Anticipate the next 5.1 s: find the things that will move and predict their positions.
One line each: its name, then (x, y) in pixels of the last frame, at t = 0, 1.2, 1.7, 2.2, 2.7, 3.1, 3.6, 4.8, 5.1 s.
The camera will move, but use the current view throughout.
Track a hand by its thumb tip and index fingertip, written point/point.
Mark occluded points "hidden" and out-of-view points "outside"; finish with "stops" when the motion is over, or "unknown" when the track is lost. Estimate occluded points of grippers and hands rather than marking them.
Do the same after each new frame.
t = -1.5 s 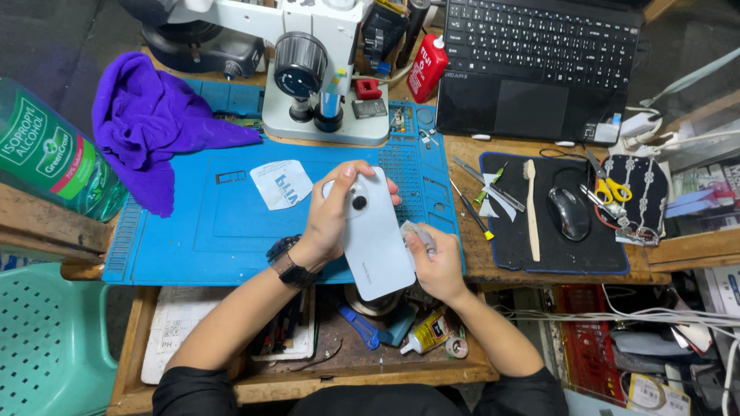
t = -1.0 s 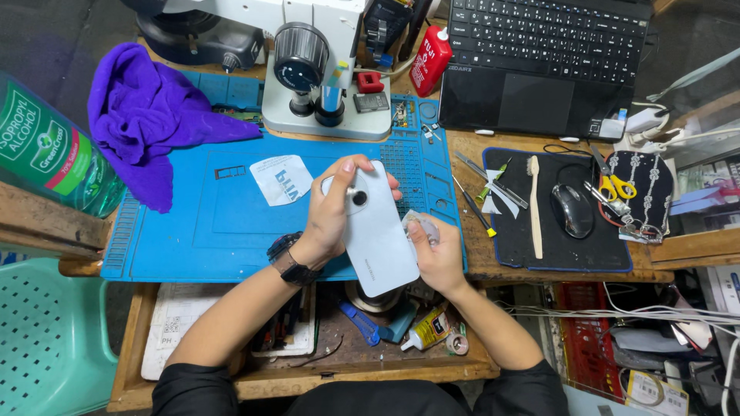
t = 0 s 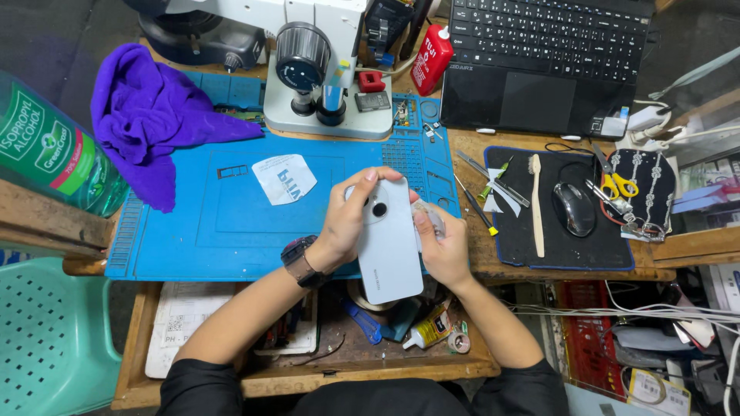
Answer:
thin plastic pry card: (425, 216) (425, 206) (422, 208) (421, 196) (423, 198) (418, 186) stops
left hand: (373, 171)/(400, 178) (376, 171)/(400, 172) (370, 170)/(396, 169) (371, 170)/(393, 170) (366, 168)/(395, 168) (366, 168)/(390, 165) stops
right hand: (417, 211)/(409, 218) (416, 199)/(405, 207) (412, 201)/(402, 197) (413, 189)/(404, 197) (417, 194)/(404, 201) (412, 180)/(400, 187) (414, 177)/(404, 190) stops

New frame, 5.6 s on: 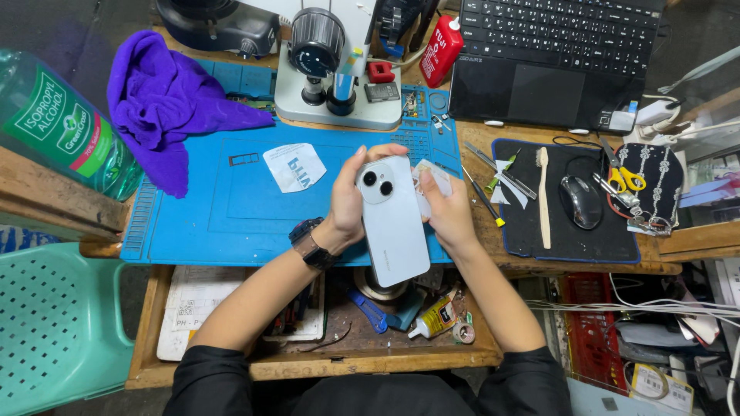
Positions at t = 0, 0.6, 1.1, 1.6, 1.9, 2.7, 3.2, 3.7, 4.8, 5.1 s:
white smartphone: (392, 221) (381, 202) (381, 190) (395, 201) (382, 219) (387, 194) (386, 201) (384, 199) stops
thin plastic pry card: (431, 185) (446, 225) (429, 239) (461, 205) (440, 206) (437, 202) (434, 211) (431, 213) stops
left hand: (362, 146)/(403, 152) (328, 149)/(356, 136) (326, 195)/(330, 131) (376, 226)/(358, 201) (389, 229)/(385, 191) (380, 173)/(378, 175) (401, 183)/(426, 175) (397, 178)/(418, 170) (389, 184)/(414, 166) (388, 182)/(417, 163)
right hand: (424, 172)/(409, 181) (440, 218)/(426, 226) (433, 239)/(415, 232) (450, 204)/(440, 189) (423, 212)/(418, 200) (425, 207)/(423, 200) (414, 211)/(412, 193) (413, 212)/(413, 206) (412, 209)/(404, 203) (409, 210)/(407, 204)

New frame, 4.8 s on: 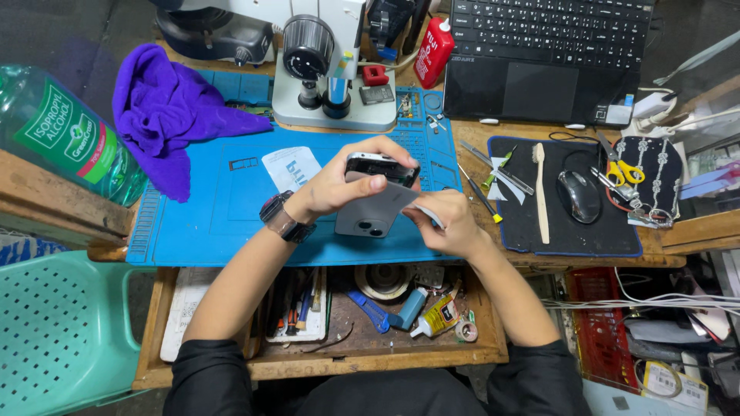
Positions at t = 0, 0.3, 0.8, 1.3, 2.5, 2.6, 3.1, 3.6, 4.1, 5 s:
left hand: (383, 185)/(409, 166) (381, 183)/(411, 163) (385, 178)/(411, 160) (368, 157)/(407, 159) (364, 176)/(404, 159) (364, 175)/(404, 158) (361, 181)/(402, 164) (361, 185)/(400, 163) (359, 181)/(402, 164) (350, 163)/(397, 167)
right hand: (410, 209)/(403, 204) (407, 210)/(405, 205) (406, 210)/(406, 208) (406, 212)/(407, 209) (406, 213)/(409, 213) (405, 212)/(409, 212) (403, 213)/(400, 210) (403, 214)/(399, 212) (404, 213)/(399, 203) (393, 220)/(404, 207)

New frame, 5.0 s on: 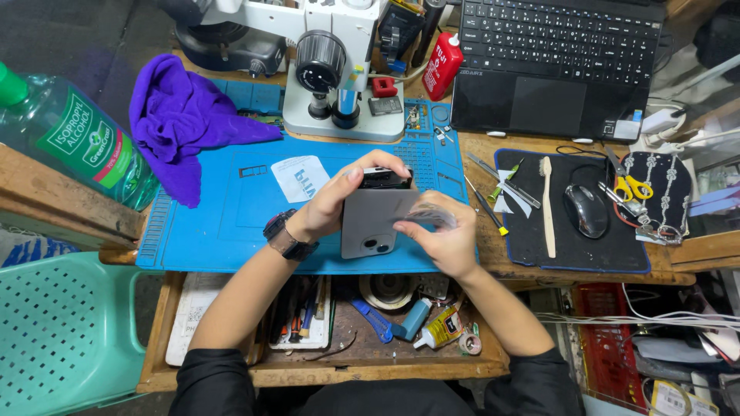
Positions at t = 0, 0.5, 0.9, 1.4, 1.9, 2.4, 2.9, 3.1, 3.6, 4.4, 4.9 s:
thin plastic pry card: (430, 215) (429, 214) (433, 222) (433, 227) (433, 230) (422, 222) (425, 219) (423, 221) (425, 221) (421, 223) (422, 227)
left hand: (356, 169)/(401, 174) (349, 162)/(407, 181) (354, 158)/(408, 178) (362, 170)/(411, 187) (385, 185)/(410, 190) (381, 185)/(402, 184) (387, 184)/(404, 179) (384, 183)/(402, 177) (381, 183)/(402, 179) stops
right hand: (397, 226)/(408, 213) (398, 228)/(401, 219) (400, 231)/(402, 221) (398, 233)/(402, 225) (399, 236)/(403, 230) (412, 227)/(405, 215) (412, 226)/(406, 216) (409, 226)/(405, 215) (407, 229)/(404, 226) stops

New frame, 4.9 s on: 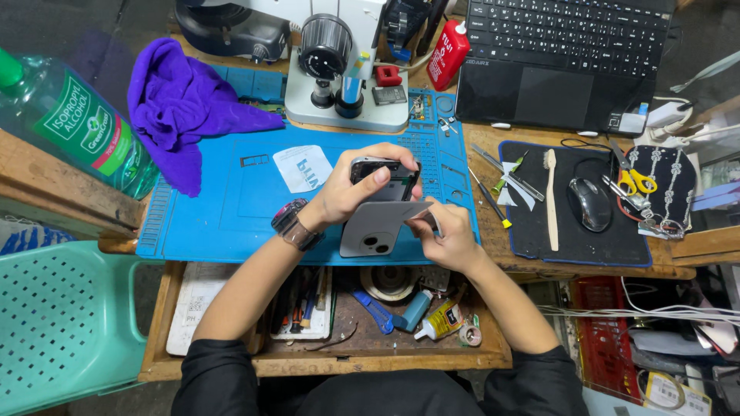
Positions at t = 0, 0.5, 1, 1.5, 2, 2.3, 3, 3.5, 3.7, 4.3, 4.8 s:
right hand: (412, 220)/(410, 218) (413, 223)/(412, 217) (415, 224)/(412, 217) (411, 222)/(407, 216) (413, 224)/(408, 214) (414, 228)/(409, 220) (413, 233)/(408, 222) (410, 232)/(402, 206) (412, 232)/(404, 218) stops

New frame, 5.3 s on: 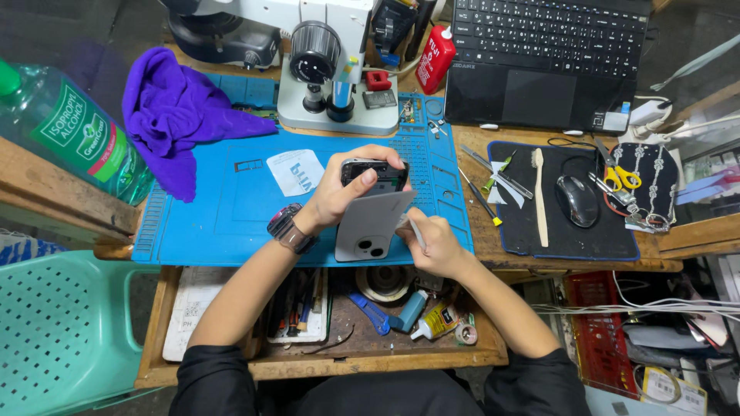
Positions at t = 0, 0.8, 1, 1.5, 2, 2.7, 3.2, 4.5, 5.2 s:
white smartphone: (371, 208) (371, 207) (372, 207) (373, 207) (376, 207) (373, 205) (377, 198) (385, 209) (385, 223)
thin plastic pry card: (413, 229) (413, 230) (413, 232) (415, 232) (415, 231) (413, 225) (416, 214) (418, 232) (419, 247)
left hand: (375, 176)/(399, 167) (374, 176)/(398, 166) (374, 174)/(399, 166) (374, 173)/(399, 166) (374, 174)/(402, 166) (372, 174)/(399, 165) (385, 187)/(401, 170) (401, 205)/(419, 191) (401, 219)/(420, 209)
right hand: (406, 234)/(399, 215) (403, 233)/(393, 211) (405, 236)/(393, 207) (405, 238)/(397, 216) (403, 237)/(391, 209) (404, 231)/(395, 219) (402, 225)/(405, 207) (409, 231)/(403, 222) (399, 252)/(402, 235)

